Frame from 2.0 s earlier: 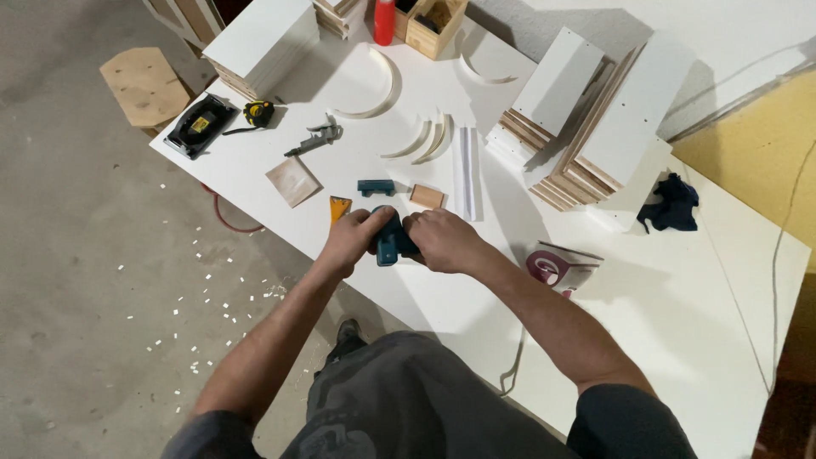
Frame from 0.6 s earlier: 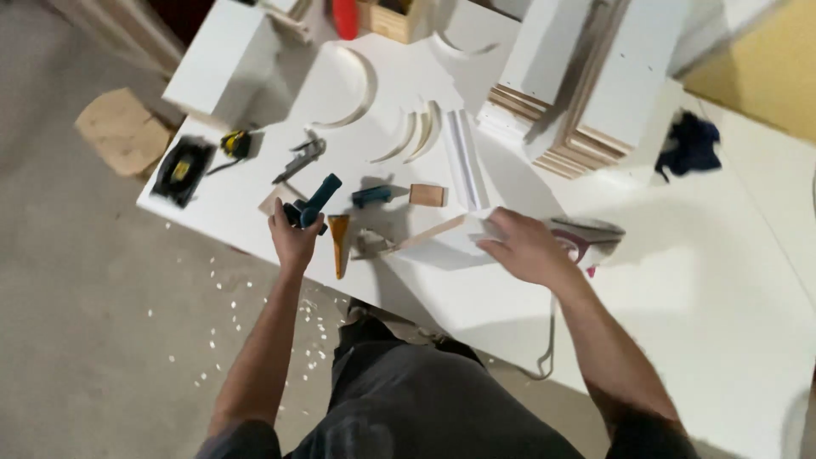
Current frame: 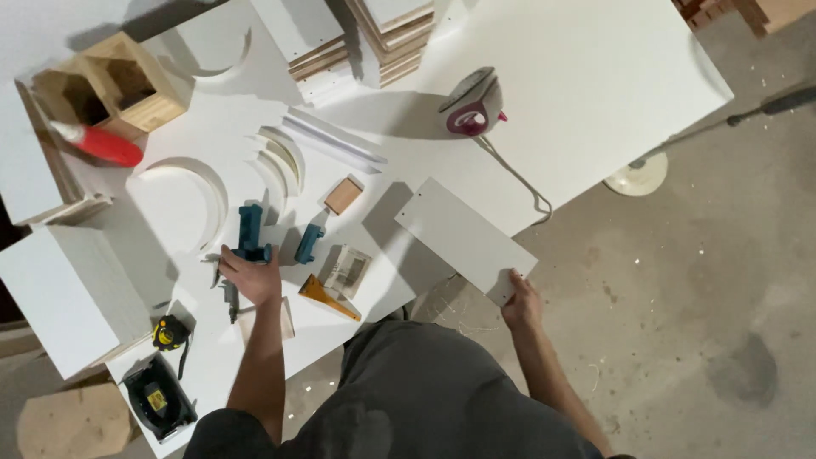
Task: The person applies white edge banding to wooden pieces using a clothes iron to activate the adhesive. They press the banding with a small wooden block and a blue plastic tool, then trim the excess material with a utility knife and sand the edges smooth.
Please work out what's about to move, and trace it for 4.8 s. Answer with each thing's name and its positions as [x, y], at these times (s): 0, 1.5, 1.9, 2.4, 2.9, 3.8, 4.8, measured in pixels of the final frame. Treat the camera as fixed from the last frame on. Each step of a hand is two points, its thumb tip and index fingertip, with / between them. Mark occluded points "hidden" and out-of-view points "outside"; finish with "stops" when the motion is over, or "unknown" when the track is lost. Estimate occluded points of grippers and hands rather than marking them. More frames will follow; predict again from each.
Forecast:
white rectangular panel with drilled holes: [465, 241] [432, 230] [434, 231] [434, 230] [435, 231] [434, 217] [438, 232]
small teal rectangular edge trimmer: [309, 242] [448, 321] [442, 308] [456, 300] [508, 286] [450, 341] [455, 308]
left hand: [269, 250]/[223, 245] [476, 269]/[481, 252] [478, 269]/[484, 252] [479, 268]/[485, 252] [479, 269]/[486, 251] [486, 267]/[493, 250] [483, 271]/[488, 255]
right hand: [514, 271]/[512, 272] [461, 321]/[470, 313] [457, 307]/[470, 301] [470, 293]/[481, 289] [524, 281]/[522, 282] [460, 338]/[468, 332] [464, 304]/[479, 300]

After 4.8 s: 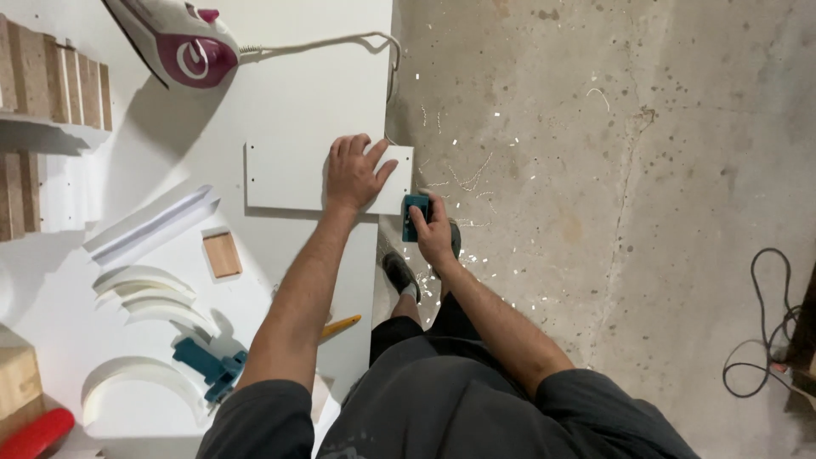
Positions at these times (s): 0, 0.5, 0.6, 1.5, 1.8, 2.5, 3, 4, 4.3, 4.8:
small teal rectangular edge trimmer: [414, 217] [421, 145] [423, 126] [376, 285] [229, 307] [238, 305] stops
small wooden block: [222, 255] [222, 255] [222, 255] [222, 255] [222, 255] [226, 251] [322, 246] [372, 266] [440, 230] [412, 204]
folded piece of sandpaper: [300, 306] [300, 306] [300, 306] [300, 306] [300, 306] [320, 261] [332, 255] [373, 271] [436, 230] [410, 204]
left hand: [397, 163]/[385, 144] [397, 161]/[386, 143] [397, 161]/[386, 143] [380, 279]/[373, 266] [234, 317]/[210, 305] [241, 264]/[204, 253] [318, 247]/[301, 238] [380, 275]/[368, 258] [389, 188]/[376, 162] [381, 169]/[362, 144]
right hand: [413, 210]/[422, 190] [416, 131]/[424, 120] [426, 114]/[433, 106] [377, 288]/[374, 268] [320, 325]/[317, 307] [333, 263]/[341, 240] [342, 261]/[345, 243] [377, 285]/[368, 265] [432, 229]/[437, 220] [407, 223]/[415, 204]

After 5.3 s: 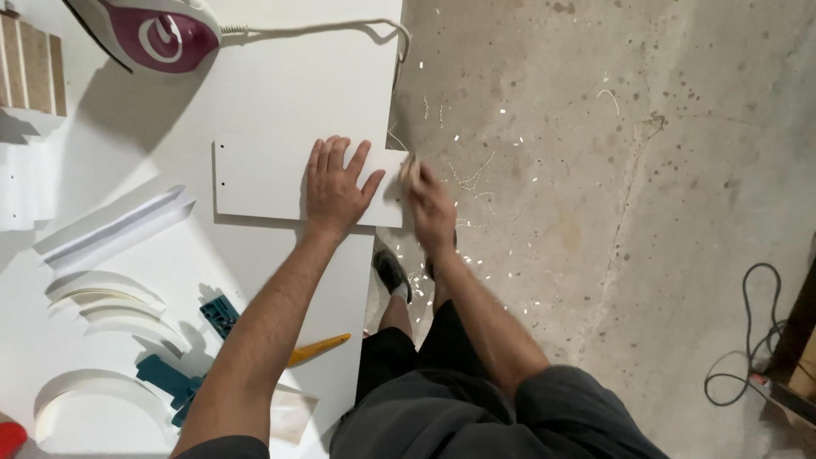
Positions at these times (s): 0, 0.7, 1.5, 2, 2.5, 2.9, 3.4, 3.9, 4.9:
small wooden block: [412, 172] [413, 170] [397, 214] [366, 253] [338, 290] stops
folded piece of sandpaper: [409, 171] [410, 169] [394, 214] [371, 253] [347, 295] stops
yellow plastic scraper: [312, 349] [312, 349] [312, 349] [312, 349] [329, 331] [400, 258] [403, 232] [410, 189] [456, 255]
left hand: [384, 171]/[366, 144] [384, 168]/[366, 143] [382, 164]/[369, 141] [380, 167]/[367, 145] [381, 166]/[369, 144] [381, 167]/[369, 145] [384, 167]/[370, 146] [383, 167]/[371, 147] [552, 218]/[519, 192]
right hand: [405, 189]/[409, 172] [408, 186]/[406, 170] [393, 224]/[389, 215] [319, 299]/[317, 296] [339, 353]/[339, 334] [402, 262]/[392, 264] [404, 235]/[394, 237] [412, 189]/[403, 194] [461, 268]/[455, 262]

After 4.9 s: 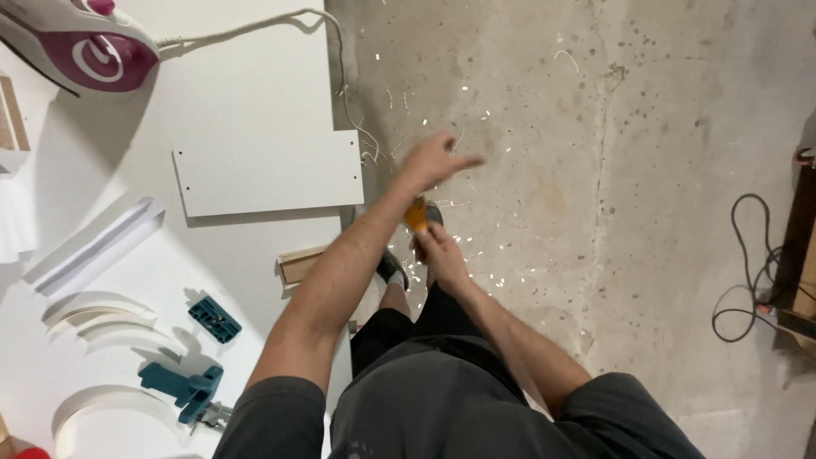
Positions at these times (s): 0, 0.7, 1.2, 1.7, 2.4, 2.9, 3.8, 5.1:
small wooden block: [301, 268] [301, 268] [318, 234] [363, 188] [349, 134] [349, 170] [356, 129] [351, 140]
folded piece of sandpaper: [301, 264] [301, 264] [314, 239] [358, 187] [342, 131] [342, 169] [352, 128] [349, 139]
yellow plastic scraper: [418, 221] [351, 276] [301, 317] stops
left hand: [489, 161]/[460, 146] [311, 143]/[296, 132] [311, 139]/[297, 130] [309, 137]/[297, 129] [315, 136]/[297, 131] [314, 133]/[295, 132] stops
right hand: [423, 231]/[417, 227] [275, 332]/[279, 324] [315, 246]/[314, 224] [363, 208]/[366, 190] [351, 151]/[346, 140] [338, 184]/[335, 168] [348, 143]/[356, 129] [347, 154]/[338, 143]

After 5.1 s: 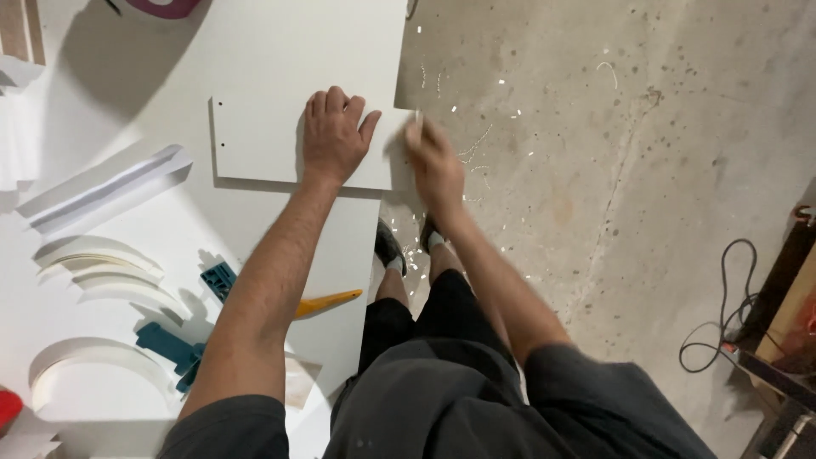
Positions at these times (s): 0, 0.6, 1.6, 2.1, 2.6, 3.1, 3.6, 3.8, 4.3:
small wooden block: [414, 131] [372, 239] [340, 260] stops
folded piece of sandpaper: [413, 130] [369, 239] [348, 257] stops
left hand: [380, 112]/[355, 113] [379, 113]/[355, 114] [376, 116]/[356, 113] [376, 116]/[357, 114] [376, 117]/[357, 114] [377, 118]/[359, 115] [401, 205]/[397, 141] [392, 195]/[396, 162] [400, 129]/[380, 116]
right hand: [410, 147]/[405, 134] [376, 251]/[370, 243] [431, 79]/[428, 110] [403, 193]/[412, 193] [405, 152]/[413, 155] [409, 113]/[412, 111] [433, 127]/[427, 125] [430, 149]/[434, 127] [399, 167]/[400, 159]

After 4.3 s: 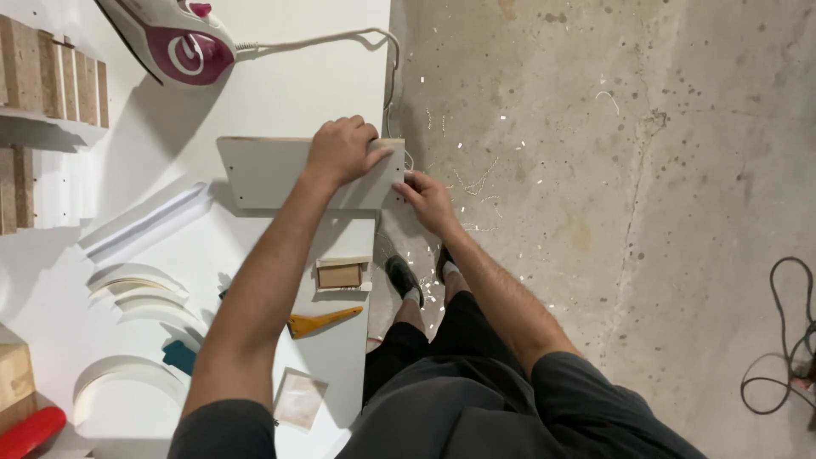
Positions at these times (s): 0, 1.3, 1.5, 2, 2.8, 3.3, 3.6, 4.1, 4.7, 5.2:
small wooden block: [339, 275] [409, 200] [403, 187] [403, 178] [398, 159] [395, 163] [397, 143] [345, 264] stops
folded piece of sandpaper: [345, 273] [408, 198] [402, 186] [400, 177] [394, 158] [392, 161] [394, 141] [348, 259] stops
yellow plastic scraper: [320, 321] [320, 321] [320, 321] [320, 321] [320, 321] [320, 321] [320, 321] [314, 322] [393, 229] [391, 230]
left hand: [388, 150]/[370, 140] [376, 141]/[357, 122] [375, 141]/[356, 121] [377, 137]/[355, 116] [379, 137]/[357, 119] [377, 138]/[357, 121] stops
right hand: [392, 185]/[393, 178] [407, 218]/[413, 198] [401, 207]/[406, 189] [403, 192]/[401, 177] [395, 173]/[393, 163] [390, 174]/[390, 165] [398, 158]/[390, 149] [327, 321]/[321, 306] [391, 227]/[388, 237] [391, 224]/[386, 231]

